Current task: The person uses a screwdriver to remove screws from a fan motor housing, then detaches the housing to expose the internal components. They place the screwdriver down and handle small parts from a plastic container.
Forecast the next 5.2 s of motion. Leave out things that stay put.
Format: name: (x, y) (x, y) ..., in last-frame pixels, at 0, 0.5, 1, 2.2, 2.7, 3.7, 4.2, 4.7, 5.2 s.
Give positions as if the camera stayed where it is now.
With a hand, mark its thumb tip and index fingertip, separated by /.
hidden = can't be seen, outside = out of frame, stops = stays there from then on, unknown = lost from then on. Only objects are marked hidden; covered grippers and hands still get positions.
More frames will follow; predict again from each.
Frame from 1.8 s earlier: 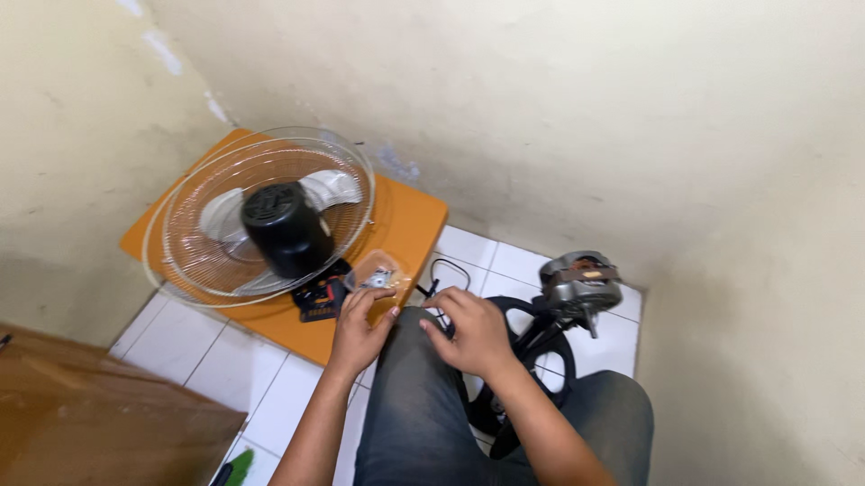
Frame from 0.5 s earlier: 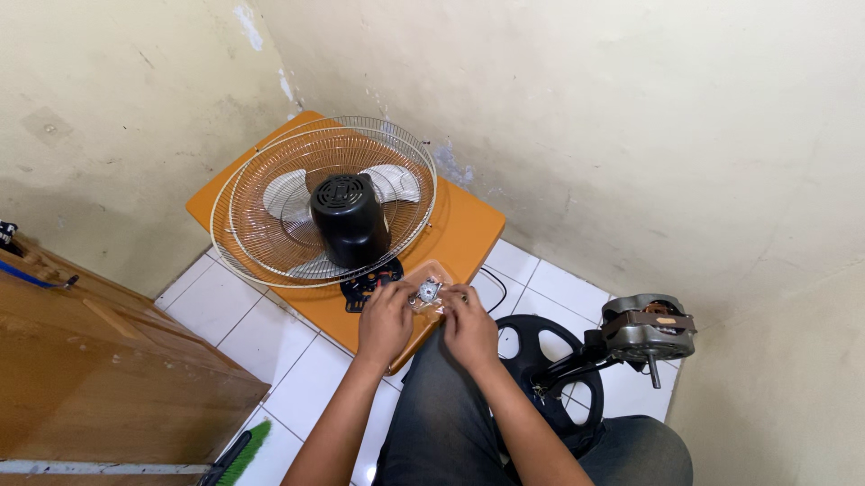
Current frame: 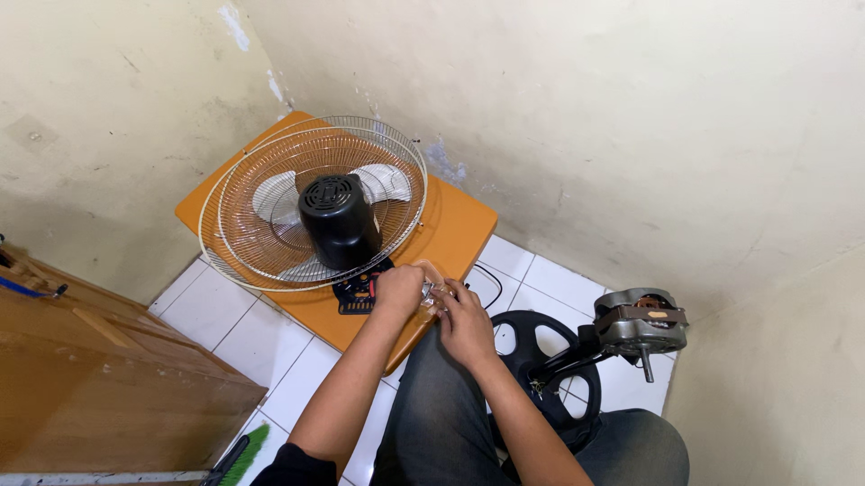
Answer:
small round grey gear: (427, 290) (402, 286) (395, 290) (387, 292) (386, 292) (383, 288) (406, 285) (462, 307) (464, 325)
small clear plastic container: (428, 285) (421, 288) (421, 291) (403, 292) (403, 292) (403, 292) (403, 292) (403, 292) (420, 290)
left hand: (413, 285)/(414, 283) (406, 284)/(405, 278) (393, 299)/(388, 297) (382, 298)/(379, 295) (382, 296)/(381, 295) (377, 293)/(378, 291) (400, 292)/(399, 290) (453, 319)/(451, 309) (407, 282)/(413, 277)
right hand: (440, 315)/(433, 293) (435, 310)/(437, 298) (434, 310)/(438, 303) (407, 294)/(414, 292) (406, 296)/(417, 287) (402, 288)/(398, 282) (441, 269)/(434, 263) (462, 278)/(459, 275) (458, 285)/(455, 281)

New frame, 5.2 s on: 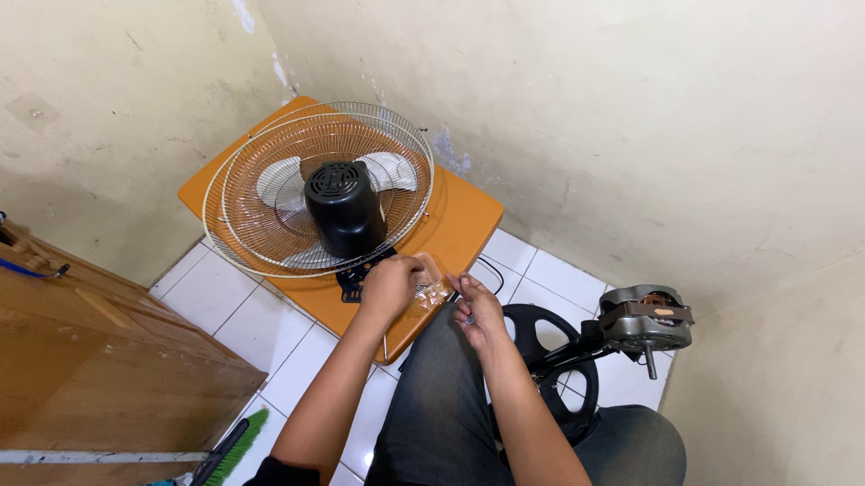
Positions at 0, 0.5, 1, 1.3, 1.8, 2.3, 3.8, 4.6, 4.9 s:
screwdriver with red and black handle: (373, 295) (373, 295) (373, 295) (373, 295) (376, 291) (335, 299) (335, 318) (336, 311) (352, 311)
small clear plastic container: (427, 282) (433, 286) (432, 289) (428, 293) (426, 292) (410, 282) stops
left hand: (413, 273)/(419, 268) (424, 282)/(428, 283) (429, 281)/(426, 278) (430, 283)/(424, 279) (420, 288)/(421, 283) (354, 305)/(350, 298) (316, 298)/(311, 293) (348, 301)/(330, 315) (361, 297)/(348, 306)
right hand: (464, 279)/(461, 274) (457, 283)/(453, 281) (457, 285)/(452, 282) (456, 285)/(451, 283) (454, 287)/(449, 283) (456, 285)/(451, 281) (457, 280)/(454, 275) (453, 280)/(450, 276) (422, 298)/(422, 291)

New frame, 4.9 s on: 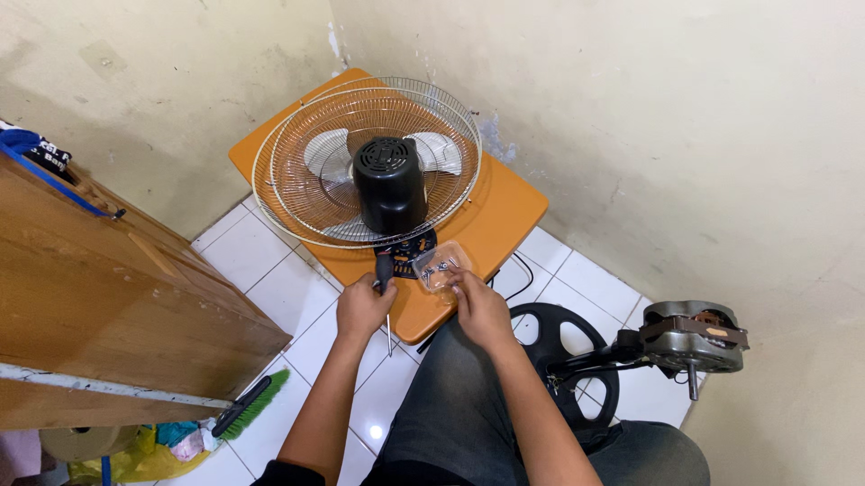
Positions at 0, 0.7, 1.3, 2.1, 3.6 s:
screwdriver with red and black handle: (385, 294) (412, 279) (401, 290) stops
fan motor on black stand: (692, 337) (692, 337) (692, 337) (669, 344) (645, 335)
left hand: (394, 282)/(379, 290) (424, 273)/(406, 268) (520, 307)/(520, 302) (602, 350)/(607, 357) (587, 340)/(590, 337)
right hand: (455, 289)/(456, 282) (461, 280)/(459, 274) (550, 326)/(552, 320) (632, 387)/(635, 382) (635, 380)/(636, 375)

